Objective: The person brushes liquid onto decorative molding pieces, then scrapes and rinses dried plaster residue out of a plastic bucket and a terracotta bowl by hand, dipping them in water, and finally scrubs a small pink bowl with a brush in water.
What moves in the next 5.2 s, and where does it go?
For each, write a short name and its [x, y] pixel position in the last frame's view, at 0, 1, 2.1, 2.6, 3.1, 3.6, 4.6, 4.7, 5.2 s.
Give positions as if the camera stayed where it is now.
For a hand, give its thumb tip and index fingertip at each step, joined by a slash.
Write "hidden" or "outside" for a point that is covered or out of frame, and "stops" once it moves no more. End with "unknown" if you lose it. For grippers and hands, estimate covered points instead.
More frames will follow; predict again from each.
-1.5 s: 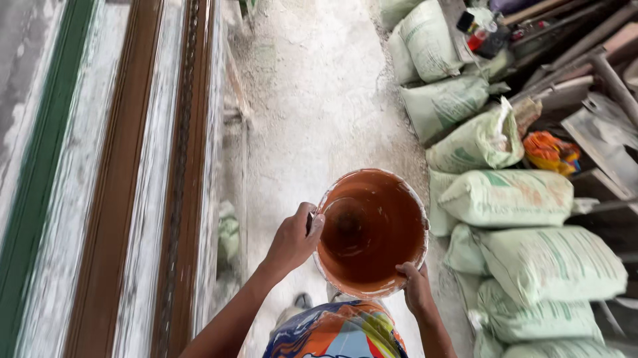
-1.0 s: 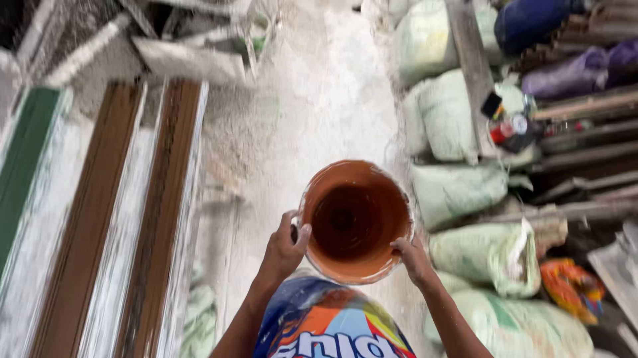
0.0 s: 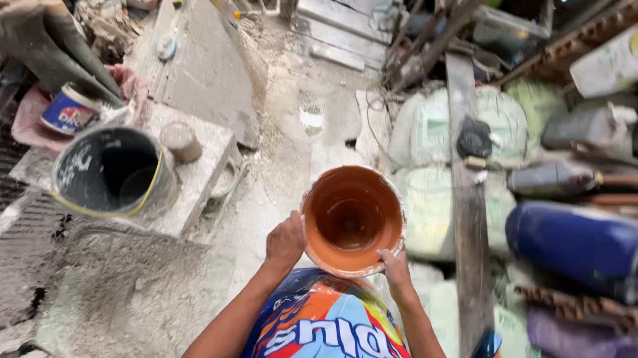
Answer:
terracotta-colored bucket: [353, 221] outside outside [289, 12] [294, 97] [278, 81] stops
pink plastic water dipper: hidden outside outside outside outside outside [266, 69] [260, 56] [241, 34]
left hand: [301, 217]/[295, 221] outside/[285, 2] outside/[357, 1] [317, 12]/[312, 31] [298, 76]/[308, 87] [266, 62]/[265, 71] [277, 52]/[276, 62] [274, 46]/[275, 53] [255, 27]/[259, 33]
right hand: [382, 249]/[383, 238] outside outside [272, 0]/[269, 10] [281, 52]/[278, 62] [255, 28]/[250, 39] [243, 4]/[236, 2] [240, 2]/outside outside/[233, 1]

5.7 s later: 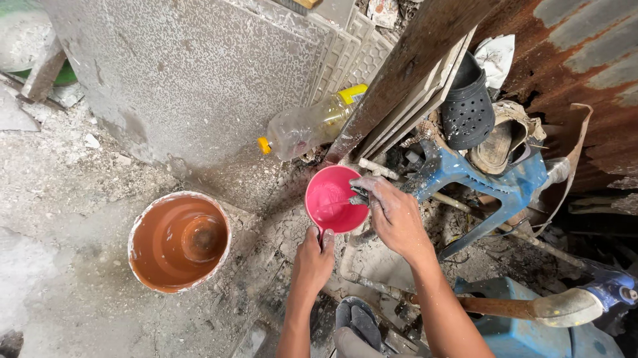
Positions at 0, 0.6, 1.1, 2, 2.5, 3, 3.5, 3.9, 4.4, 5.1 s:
left hand: [329, 232]/[321, 236] [321, 229]/[315, 235] [321, 234]/[314, 238] [319, 231]/[314, 237] stops

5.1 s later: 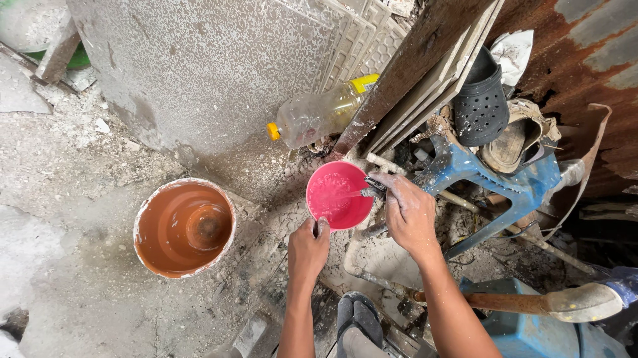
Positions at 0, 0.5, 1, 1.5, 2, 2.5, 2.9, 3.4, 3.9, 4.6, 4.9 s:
left hand: [325, 217]/[320, 223] [323, 220]/[321, 230] [325, 219]/[320, 227] [320, 224]/[307, 223] [320, 223]/[311, 225] [322, 220]/[322, 231] [322, 218]/[322, 229] [324, 220]/[323, 229] [325, 221]/[320, 225] [333, 220]/[334, 232] [330, 220]/[331, 231]

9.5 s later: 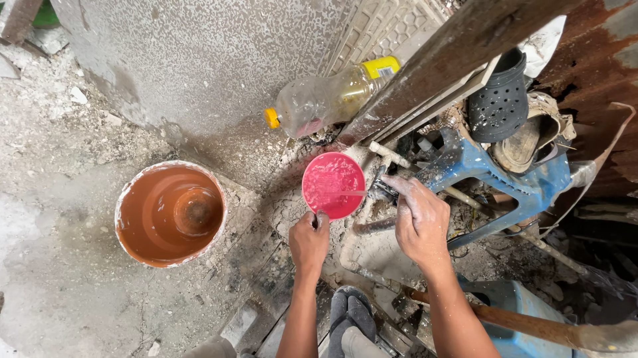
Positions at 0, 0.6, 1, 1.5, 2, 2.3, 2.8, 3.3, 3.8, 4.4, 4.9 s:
pink plastic water dipper: [333, 185] [336, 188] [335, 187] [334, 188] [334, 190] [320, 195] [215, 222] [147, 268] [111, 285] [133, 248] [312, 192]
left hand: [322, 213]/[323, 226] [324, 216]/[319, 227] [322, 215]/[321, 226] [321, 216]/[319, 222] [321, 216]/[317, 223] [306, 222]/[303, 235] [216, 254]/[220, 265] [170, 290]/[169, 305] [148, 297]/[145, 310] [178, 267]/[168, 270] [303, 232]/[298, 234]
right hand: [406, 199]/[386, 176] [407, 199]/[390, 182] [411, 203]/[389, 180] [412, 203]/[390, 183] [413, 207]/[398, 222] [426, 219]/[418, 228] [270, 197]/[266, 198] [217, 227]/[214, 228] [225, 232]/[224, 228] [339, 257]/[321, 238] [380, 196]/[391, 164]

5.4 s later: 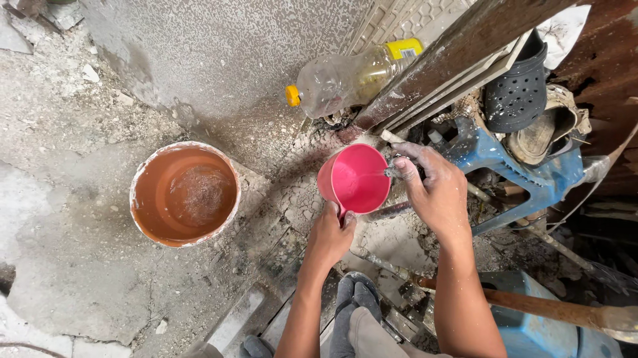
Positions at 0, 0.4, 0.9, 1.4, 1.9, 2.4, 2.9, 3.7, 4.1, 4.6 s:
left hand: [353, 217]/[339, 217] [346, 210]/[336, 213] [341, 207]/[333, 214] [342, 208]/[334, 213] [343, 207]/[335, 214] [341, 207]/[333, 213] [340, 208]/[335, 217] [336, 201]/[332, 210] stops
right hand: [397, 160]/[398, 148] [400, 161]/[399, 148] [397, 161]/[397, 150] [399, 160]/[398, 151] [411, 159]/[403, 148] [421, 167]/[405, 149] [424, 168]/[407, 153] [422, 164]/[404, 152] stops

